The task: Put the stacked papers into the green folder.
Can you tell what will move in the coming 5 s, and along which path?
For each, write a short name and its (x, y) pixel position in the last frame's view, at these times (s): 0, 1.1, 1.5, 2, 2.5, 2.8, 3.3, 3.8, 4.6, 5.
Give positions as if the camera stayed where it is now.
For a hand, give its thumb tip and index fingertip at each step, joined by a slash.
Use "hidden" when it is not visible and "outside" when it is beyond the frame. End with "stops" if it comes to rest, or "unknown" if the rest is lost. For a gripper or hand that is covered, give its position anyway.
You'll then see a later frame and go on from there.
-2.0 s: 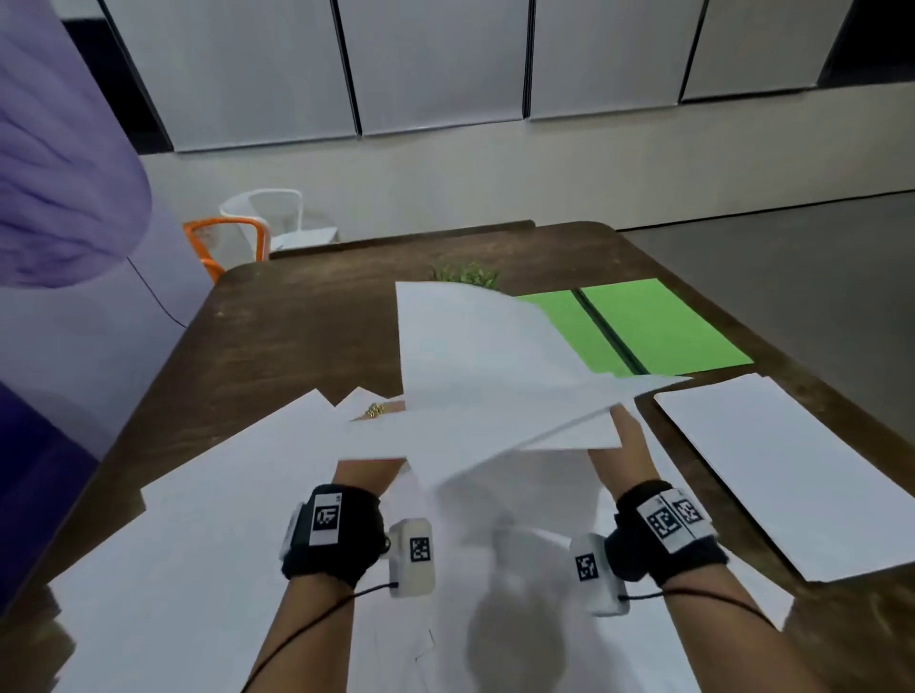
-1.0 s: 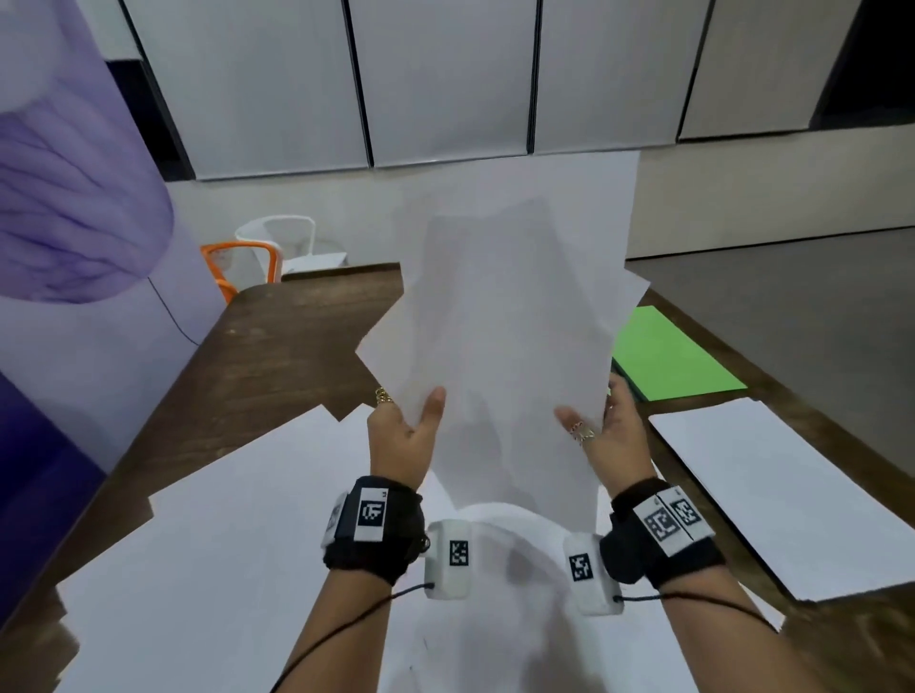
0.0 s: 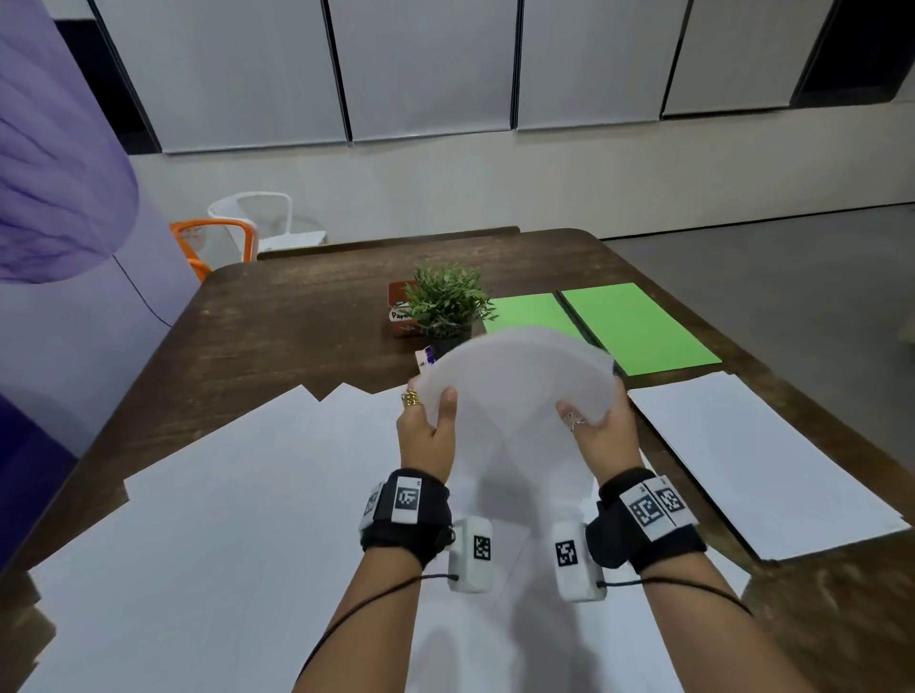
bunch of white sheets: (512, 414) (523, 406) (519, 424) (527, 405) (581, 403) (709, 434) (746, 452) hidden hidden hidden
bunch of white sheets: hidden hidden hidden hidden hidden hidden hidden (591, 442) (565, 451) (552, 447)
left hand: (450, 386)/(442, 383) (465, 421)/(454, 411) (477, 418)/(447, 404) (467, 402)/(447, 389) (524, 431)/(510, 411) (658, 450)/(636, 436) (732, 465)/(681, 448) (564, 541)/(494, 483) (553, 555)/(479, 501) (552, 555)/(478, 500)
right hand: (561, 399)/(584, 370) (590, 379)/(596, 358) (570, 382)/(594, 354) (581, 371)/(595, 354) (652, 465)/(650, 439) (815, 471)/(791, 430) (803, 462)/(829, 435) (640, 494)/(640, 462) (615, 469)/(638, 480) (584, 465)/(607, 465)

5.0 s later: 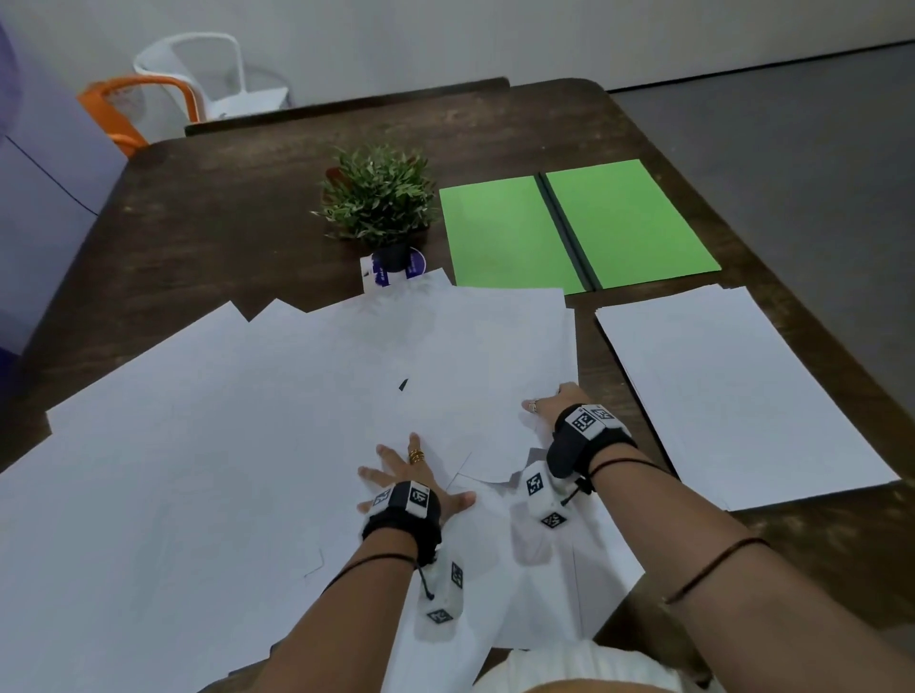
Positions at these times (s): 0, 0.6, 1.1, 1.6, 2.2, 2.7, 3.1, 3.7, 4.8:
bunch of white sheets: (489, 383) (505, 291) (540, 231) (543, 280) (527, 305) (511, 330) (516, 321) (526, 309) (721, 383)
left hand: (475, 497)/(407, 436) (476, 486)/(406, 433) (449, 281)/(438, 262) (478, 297)/(435, 269) (477, 286)/(434, 270) (441, 314)/(422, 307) (450, 311)/(424, 308) (465, 318)/(438, 308) (686, 403)/(648, 389)
right hand: (523, 403)/(555, 398) (570, 355)/(567, 331) (598, 328)/(616, 285) (584, 324)/(605, 286) (565, 298)/(573, 270) (564, 322)/(566, 303) (557, 320)/(564, 292) (568, 309)/(580, 275) (806, 388)/(803, 371)

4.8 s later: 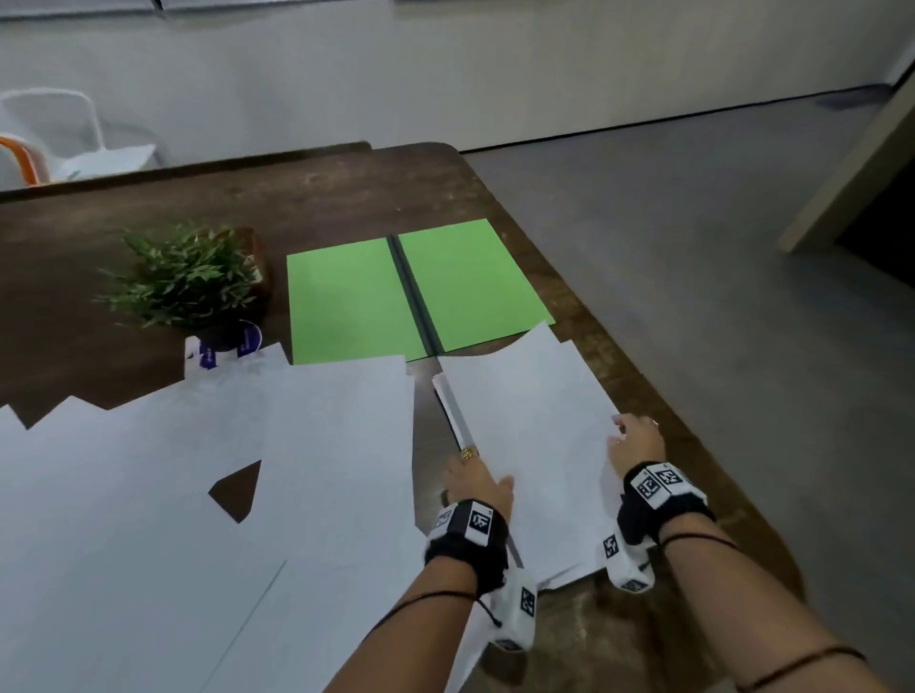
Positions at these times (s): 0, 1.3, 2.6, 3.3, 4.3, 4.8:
thick stack of white paper: (532, 464) (560, 446) (579, 333) (558, 312) (568, 310) (567, 306)
left hand: (508, 473)/(476, 461) (495, 439)/(490, 443) (513, 358)/(492, 342) (475, 335)/(455, 323) (472, 245)/(439, 237) (480, 275)/(451, 255)
right hand: (617, 442)/(617, 424) (584, 427)/(613, 432) (590, 358)/(597, 350) (579, 344)/(591, 328) (586, 350)/(610, 302) (578, 350)/(609, 288)

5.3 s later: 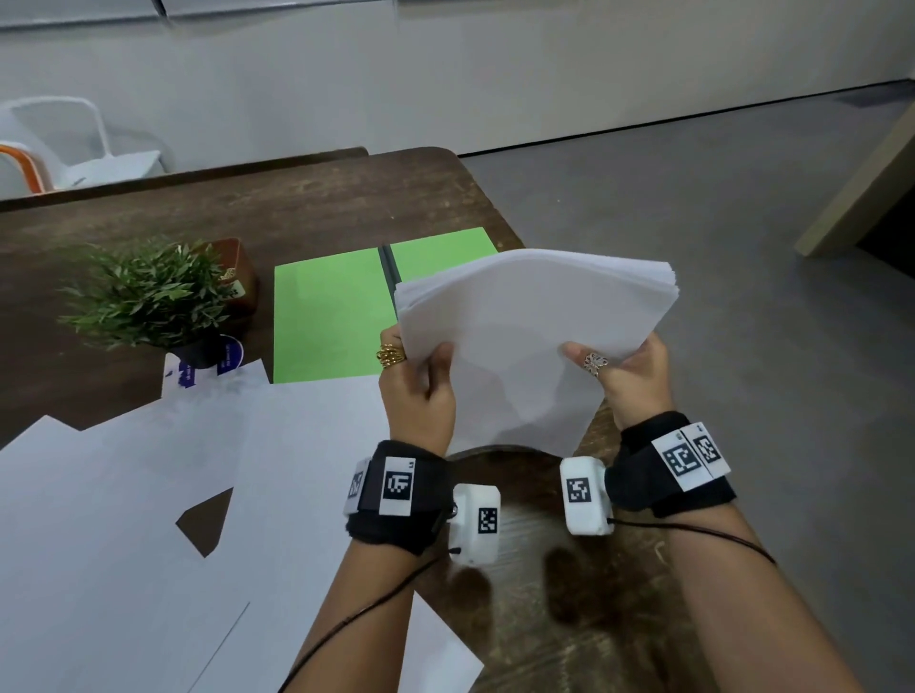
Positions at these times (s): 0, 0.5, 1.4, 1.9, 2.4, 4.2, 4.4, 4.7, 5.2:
thick stack of white paper: (522, 354) (513, 361) (513, 368) (524, 351) (503, 340) (522, 470) stops
bunch of white sheets: hidden hidden hidden hidden (315, 472) hidden (266, 512) (262, 503) (227, 541)
left hand: (446, 344)/(427, 328) (450, 360)/(424, 340) (454, 360)/(426, 342) (463, 372)/(429, 357) (451, 409)/(420, 388) (201, 670)/(149, 626) (193, 681)/(158, 606) outside/(152, 601) (105, 688)/(116, 612)
right hand: (566, 348)/(591, 315) (652, 274)/(610, 279) (557, 345)/(592, 307) (559, 363)/(591, 325) (582, 387)/(584, 362) unknown

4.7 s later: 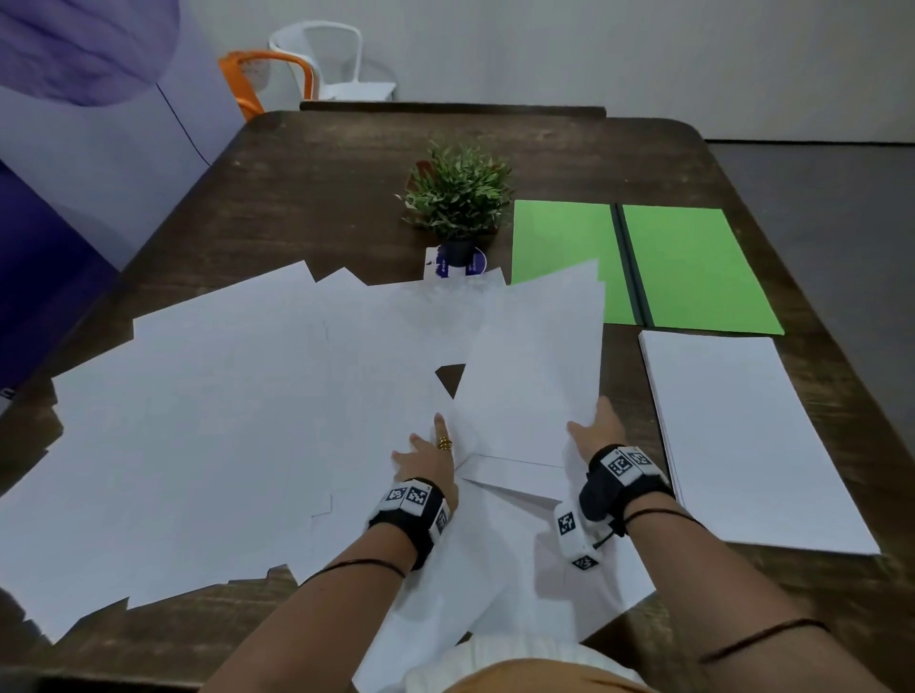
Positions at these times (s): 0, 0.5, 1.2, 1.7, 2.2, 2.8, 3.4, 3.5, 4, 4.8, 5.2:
bunch of white sheets: (529, 374) (501, 392) (454, 429) (550, 415) (516, 475) (555, 369) (565, 368) (573, 375) (723, 384) (754, 426) hidden
left hand: (445, 491)/(432, 415) (406, 456)/(411, 412) (426, 505)/(425, 461) (419, 380)/(437, 403) (462, 459)/(449, 445) (486, 354)/(462, 327) (493, 380)/(475, 352) (498, 385)/(484, 358) (651, 385)/(631, 368) (679, 418)/(644, 393) (514, 490)/(497, 430)
right hand: (574, 426)/(589, 406) (560, 440)/(568, 414) (488, 464)/(524, 441) (578, 417)/(617, 388) (587, 503)/(588, 487) (600, 403)/(635, 361) (600, 428)/(625, 388) (613, 433)/(625, 402) (796, 431)/(810, 409) (795, 438)/(799, 421) (593, 470)/(595, 453)

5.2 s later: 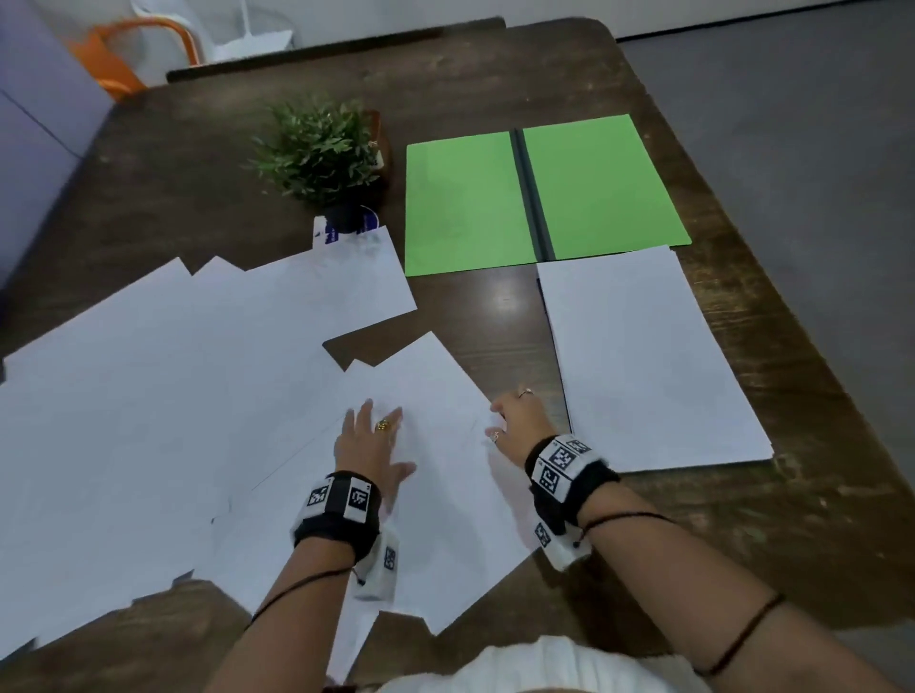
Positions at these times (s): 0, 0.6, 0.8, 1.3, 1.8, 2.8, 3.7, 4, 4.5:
bunch of white sheets: (429, 479) (391, 494) (388, 510) (403, 470) (390, 424) (391, 425) (393, 441) (389, 404) (346, 347)
left hand: (414, 460)/(392, 402) (393, 484)/(365, 427) (380, 469)/(366, 428) (387, 439)/(355, 393) (321, 330)/(301, 280) (302, 354)/(304, 345) (397, 382)/(405, 359) (358, 356)/(358, 364) (263, 261)/(271, 258)
right hand: (488, 425)/(493, 407) (459, 433)/(478, 429) (450, 468)/(469, 450) (499, 428)/(504, 405) (529, 374)/(536, 347) (514, 381)/(512, 369) (490, 356)/(481, 373) (516, 344)/(495, 329) (475, 320)/(460, 310)

